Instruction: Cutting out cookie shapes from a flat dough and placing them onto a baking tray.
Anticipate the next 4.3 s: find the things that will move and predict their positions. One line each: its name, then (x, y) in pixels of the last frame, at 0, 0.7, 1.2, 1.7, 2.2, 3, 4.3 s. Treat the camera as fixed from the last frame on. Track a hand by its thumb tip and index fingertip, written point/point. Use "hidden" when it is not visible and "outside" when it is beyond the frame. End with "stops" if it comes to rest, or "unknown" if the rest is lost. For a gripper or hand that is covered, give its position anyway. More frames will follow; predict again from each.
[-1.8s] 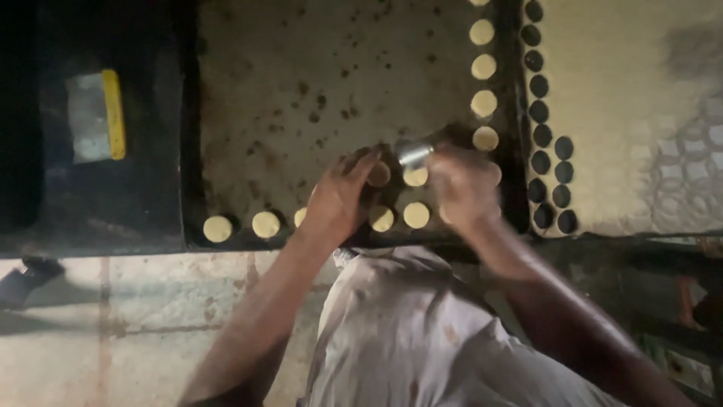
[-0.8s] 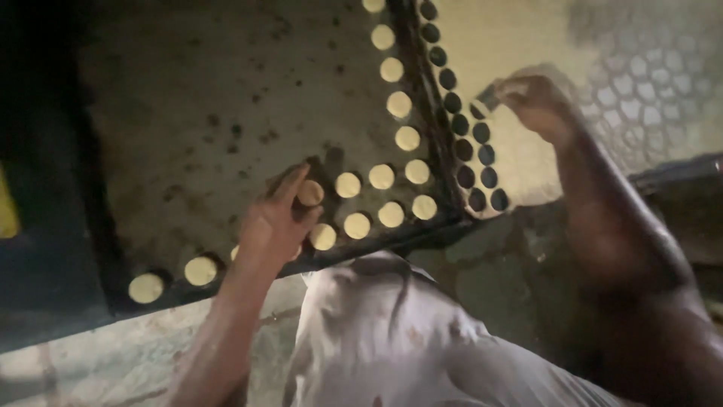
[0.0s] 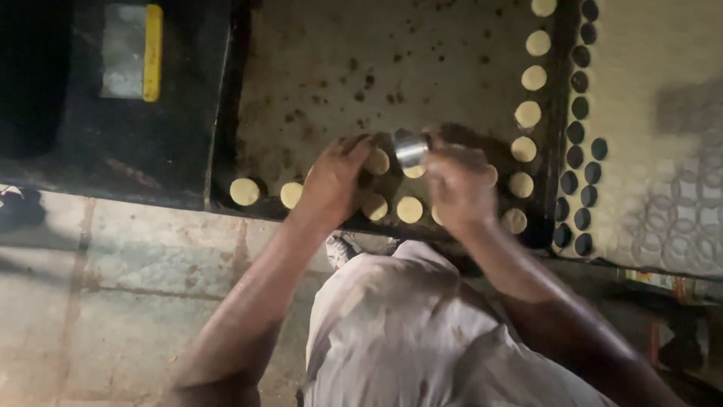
metal cookie cutter: (411, 149) (622, 103) (604, 103) (434, 168) (472, 130) (615, 105) (668, 92)
round dough cookie: (377, 162) (428, 167) stops
round dough cookie: hidden hidden (606, 105) (431, 176) (367, 166) (395, 170) (395, 170)
left hand: (365, 178)/(377, 139) (370, 176)/(371, 134) (377, 182)/(371, 131) (375, 199)/(373, 143) (371, 189)/(369, 146) (354, 194)/(346, 144) (331, 183)/(318, 135)
right hand: (435, 163)/(428, 158) (636, 111)/(625, 99) (619, 105)/(607, 103) (452, 166)/(448, 164) (489, 144)/(486, 141) (628, 114)/(618, 107) (672, 111)/(682, 95)

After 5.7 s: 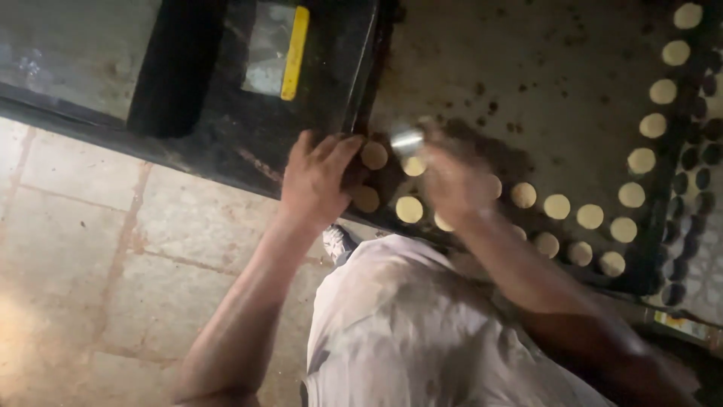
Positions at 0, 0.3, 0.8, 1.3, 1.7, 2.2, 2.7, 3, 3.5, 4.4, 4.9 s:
metal cookie cutter: (407, 140) (580, 148) (688, 146) (615, 97) (568, 153) (597, 157) (639, 85) (632, 57) (547, 178) (705, 116) (670, 49)
round dough cookie: (374, 155) (371, 165) (349, 167) (328, 169) stops
round dough cookie: hidden hidden hidden hidden (559, 153) (508, 170) (547, 185) stops
round dough cookie: hidden hidden hidden hidden hidden hidden hidden hidden (538, 179) (505, 183) (516, 177)
left hand: (357, 177)/(359, 136) (354, 171)/(371, 138) (352, 204)/(338, 172) (391, 214)/(379, 185) (491, 178)/(497, 144) (487, 186)/(509, 151) (477, 194)/(483, 151) (468, 184)/(467, 139) (481, 195)/(488, 154) (479, 200)/(496, 163) (470, 188)/(465, 144)
right hand: (432, 156)/(422, 150) (603, 168)/(598, 166) (692, 165)/(708, 155) (619, 96)/(629, 84) (586, 158)/(582, 156) (612, 169)/(607, 162) (648, 94)/(638, 84) (658, 55)/(660, 43) (559, 184)/(554, 185) (717, 122)/(713, 110) (678, 55)/(678, 48)

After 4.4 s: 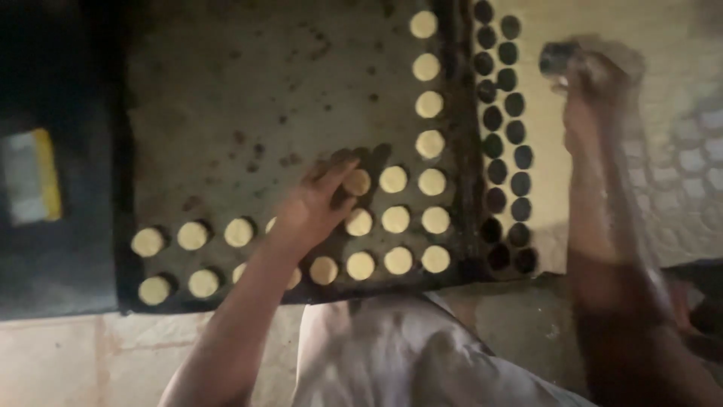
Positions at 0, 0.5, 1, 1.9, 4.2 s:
metal cookie cutter: (556, 60) outside (438, 149) (514, 17) outside
round dough cookie: hidden hidden (423, 149) (297, 191) (348, 184)
left hand: (354, 201)/(355, 160) (337, 192)/(318, 149) (330, 196)/(321, 153) (302, 209)/(299, 172) (296, 209)/(286, 159)
right hand: (568, 64)/(561, 53) (533, 1)/outside (456, 147)/(450, 151) (529, 15)/(519, 11) outside

